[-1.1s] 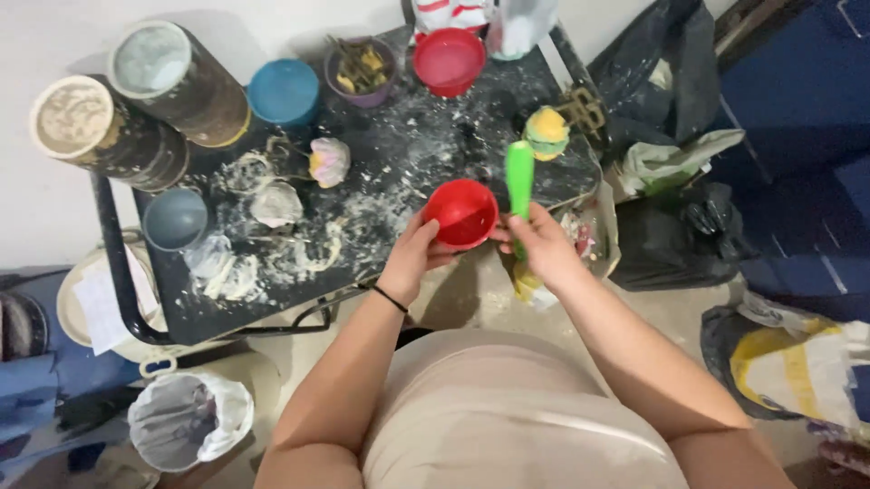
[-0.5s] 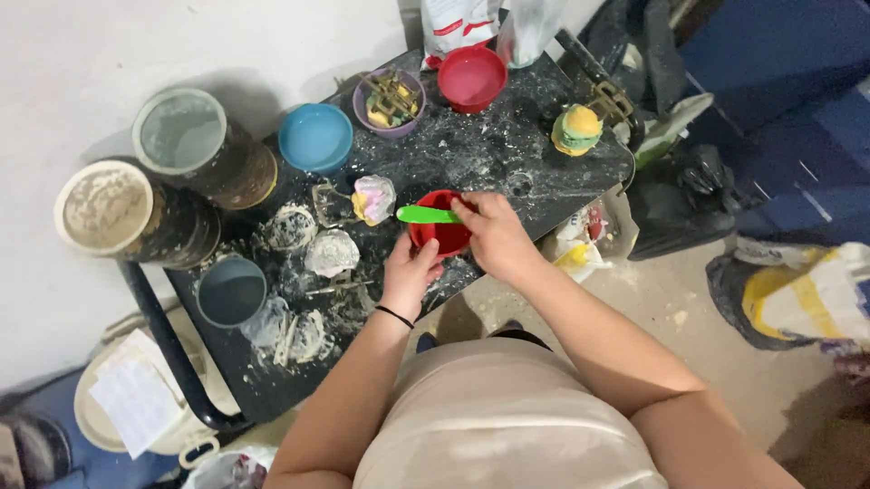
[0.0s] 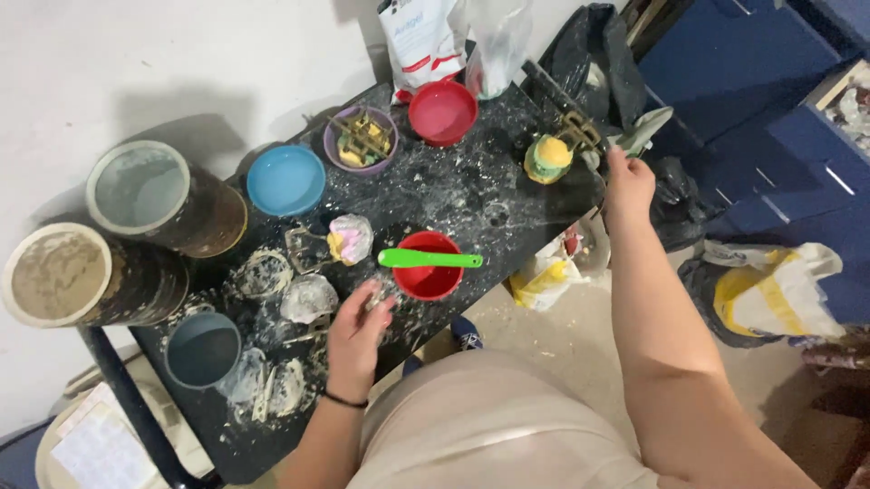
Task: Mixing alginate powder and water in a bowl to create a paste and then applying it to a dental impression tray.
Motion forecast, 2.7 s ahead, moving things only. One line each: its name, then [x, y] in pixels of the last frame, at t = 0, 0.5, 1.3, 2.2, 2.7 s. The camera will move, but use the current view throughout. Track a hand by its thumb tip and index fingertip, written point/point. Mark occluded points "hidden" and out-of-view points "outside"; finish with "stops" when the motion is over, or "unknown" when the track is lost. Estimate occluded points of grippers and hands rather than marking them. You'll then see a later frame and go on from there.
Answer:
yellow and green dental model on metal articulator: [556, 152] [553, 156] [435, 101] [433, 114] [433, 114]
left hand: [383, 303]/[372, 282] [376, 295]/[380, 286] [351, 319]/[355, 307] [359, 300]/[378, 301] [428, 276]/[419, 311]
right hand: [615, 151]/[612, 169] [584, 125]/[589, 136] [440, 95]/[465, 100] [545, 146]/[550, 179] [489, 267]/[484, 246]

